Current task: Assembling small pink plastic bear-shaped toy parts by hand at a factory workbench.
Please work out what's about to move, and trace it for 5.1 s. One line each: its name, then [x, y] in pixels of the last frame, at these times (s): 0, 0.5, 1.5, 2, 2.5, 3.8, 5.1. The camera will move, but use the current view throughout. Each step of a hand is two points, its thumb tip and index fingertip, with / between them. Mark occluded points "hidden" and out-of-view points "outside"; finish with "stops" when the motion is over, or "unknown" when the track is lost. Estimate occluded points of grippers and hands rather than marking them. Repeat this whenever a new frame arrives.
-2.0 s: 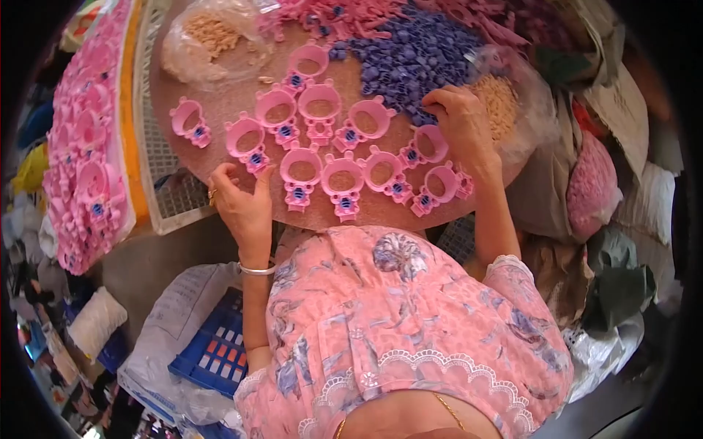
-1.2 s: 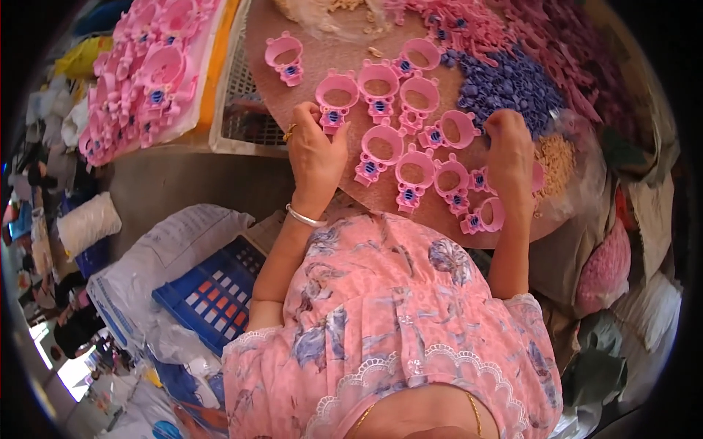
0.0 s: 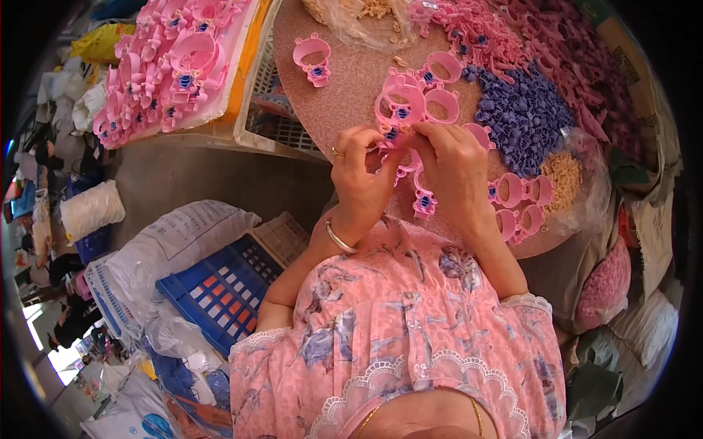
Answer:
pink bear-shaped ring toy: [398, 112] [391, 113] [392, 115] [400, 119] [401, 119] [407, 123] [394, 126]
left hand: [399, 150]/[382, 135] [401, 151]/[377, 136] [405, 154]/[377, 140] [403, 152]/[384, 141] [402, 156]/[389, 146] [402, 157]/[391, 119] [383, 160]/[382, 140]
right hand: [417, 138]/[419, 126] [426, 142]/[419, 127] [415, 136]/[418, 131] [412, 142]/[420, 142] [409, 137]/[420, 133] [409, 133]/[416, 104] [397, 141]/[406, 130]

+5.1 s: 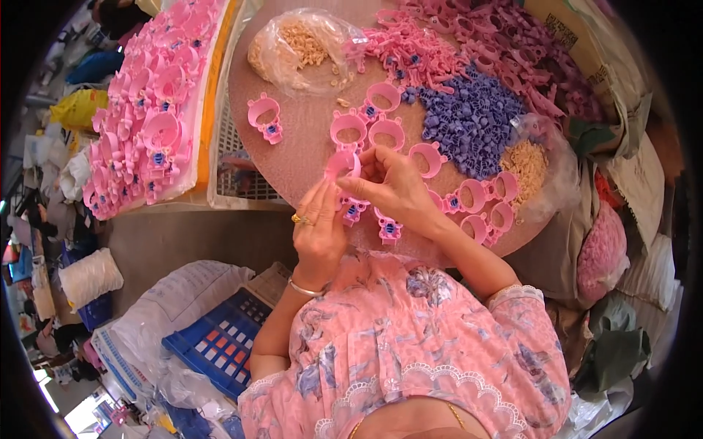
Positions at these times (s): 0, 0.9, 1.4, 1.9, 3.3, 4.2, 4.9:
pink bear-shaped ring toy: [342, 168] [316, 100] [336, 90] [347, 97] [322, 104] [329, 106] [347, 107]
small pink plastic lever: hidden [389, 81] [359, 118] [354, 122] hidden hidden hidden
left hand: [338, 202]/[332, 184] [292, 118]/[301, 113] [313, 107]/[323, 101] [321, 112]/[331, 101] [300, 118]/[309, 115] [307, 118]/[314, 115] [329, 119]/[335, 111]
right hand: [348, 181]/[355, 169] [397, 79]/[395, 83] [363, 122]/[357, 114] [365, 126]/[365, 120] [410, 91]/[406, 87] [409, 84]/[417, 86] [360, 121]/[361, 109]

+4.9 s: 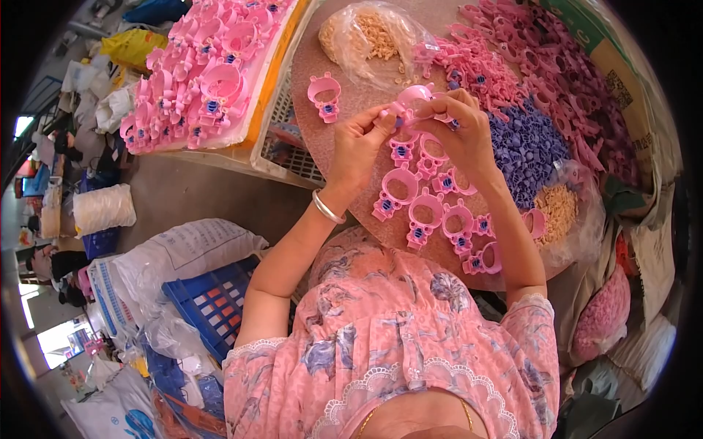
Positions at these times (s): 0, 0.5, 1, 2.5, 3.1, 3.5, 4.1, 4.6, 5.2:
pink bear-shaped ring toy: [412, 106] [414, 107] [418, 112] [163, 36] hidden hidden hidden hidden hidden
pink bear-shaped ring toy: [402, 144] [402, 144] [402, 144] [402, 144] [402, 144] [402, 144] [390, 128] [375, 127] [373, 119]
left hand: [392, 113]/[398, 107] [394, 118]/[399, 110] [398, 129]/[399, 115] [160, 32]/[159, 38] [155, 24]/[149, 30] [355, 160]/[361, 141] [391, 147]/[378, 122] [380, 151]/[356, 130] [376, 141]/[355, 127]
right hand: [421, 124]/[425, 112] [421, 129]/[426, 117] [419, 130]/[426, 117] [533, 133]/[533, 112] [533, 149]/[529, 136] [513, 151]/[509, 140] [480, 144]/[478, 138] [407, 99]/[405, 98] [378, 128]/[373, 122]

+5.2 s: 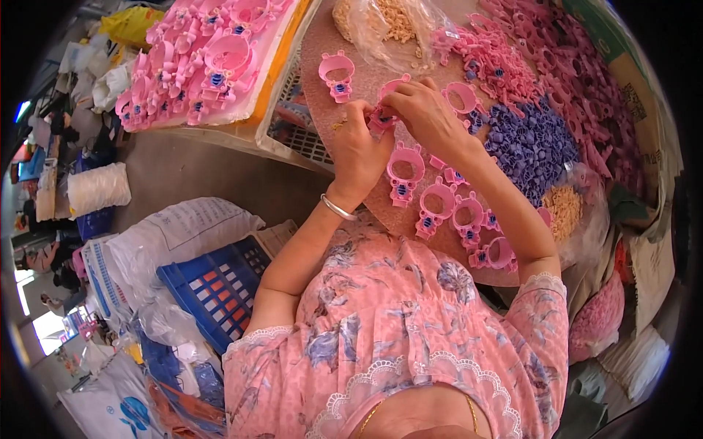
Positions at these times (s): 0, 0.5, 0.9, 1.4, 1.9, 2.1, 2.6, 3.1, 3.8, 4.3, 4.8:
pink bear-shaped ring toy: [390, 101] [396, 103] [400, 110] [406, 112] [382, 108] [384, 107] [377, 109] [420, 108] [443, 124] [436, 127] [433, 125]
left hand: [391, 124]/[370, 107] [386, 131]/[374, 107] [394, 139]/[377, 117] [396, 141]/[372, 118] [374, 129]/[358, 114] [375, 129]/[360, 113] [370, 130]/[353, 114] [409, 140]/[392, 116] [422, 159]/[416, 138] [419, 165]/[410, 149] [421, 165]/[404, 138]
right hand: [394, 111]/[389, 104] [397, 118]/[401, 111] [399, 122]/[400, 111] [428, 102]/[427, 84] [541, 184]/[542, 178] [541, 212]/[541, 207] [544, 198]/[542, 194] [466, 148]/[465, 134] [436, 149]/[447, 149] [426, 145]/[452, 145] [448, 150]/[454, 139]

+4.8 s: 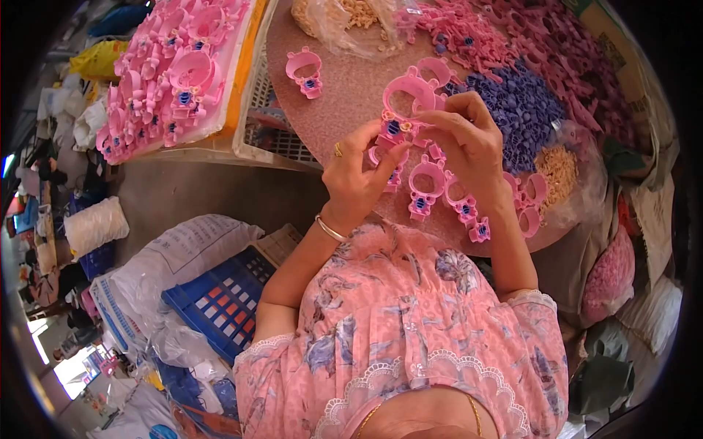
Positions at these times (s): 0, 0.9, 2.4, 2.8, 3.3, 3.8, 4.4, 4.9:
pink bear-shaped ring toy: [405, 104] [421, 116] [366, 77] [374, 74] [390, 72] [388, 76] [363, 77] [372, 76]
small pink plastic lever: hidden hidden hidden [410, 86] [407, 95] [397, 94] hidden hidden
left hand: [401, 148]/[379, 124] [401, 156]/[389, 139] [349, 92]/[353, 83] [355, 89]/[361, 80] [369, 91]/[372, 73] [366, 95]/[368, 79] [346, 91]/[351, 83] [354, 87]/[361, 80]
right hand: [426, 127]/[430, 116] [410, 129]/[430, 97] [471, 72]/[471, 69] [411, 88]/[402, 79] [414, 96]/[407, 91] [403, 94]/[405, 88] [463, 49]/[460, 43] [399, 85]/[393, 76]

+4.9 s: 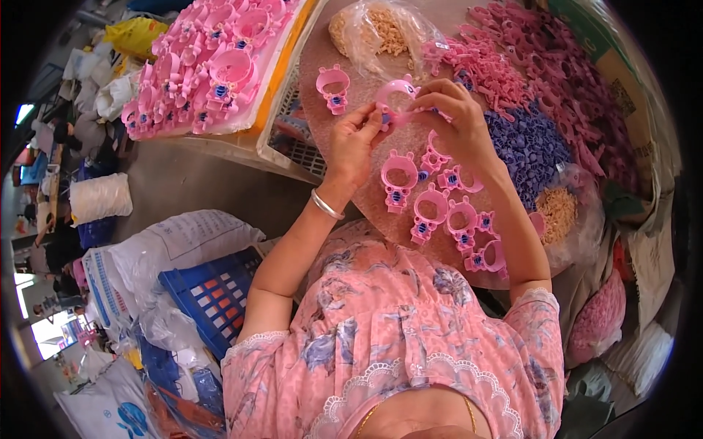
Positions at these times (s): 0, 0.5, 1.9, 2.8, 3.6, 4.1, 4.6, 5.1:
pink bear-shaped ring toy: [395, 102] [406, 103] outside hidden hidden hidden hidden hidden
pink bear-shaped ring toy: [449, 104] [449, 104] [449, 104] [449, 104] [438, 110] [438, 109] [437, 120] [397, 110]
left hand: [378, 110]/[384, 104] [388, 118]/[388, 106] outside [193, 429]/[143, 431] [245, 432]/outside [404, 168]/[408, 144] [398, 148]/[412, 131] [373, 135]/[380, 120]
right hand: [419, 114]/[415, 105] [410, 120]/[415, 110] [524, 105]/[523, 84] [520, 158]/[523, 147] [436, 102]/[437, 89] [435, 96]/[442, 90] [420, 111]/[421, 124] [412, 71]/[409, 67]

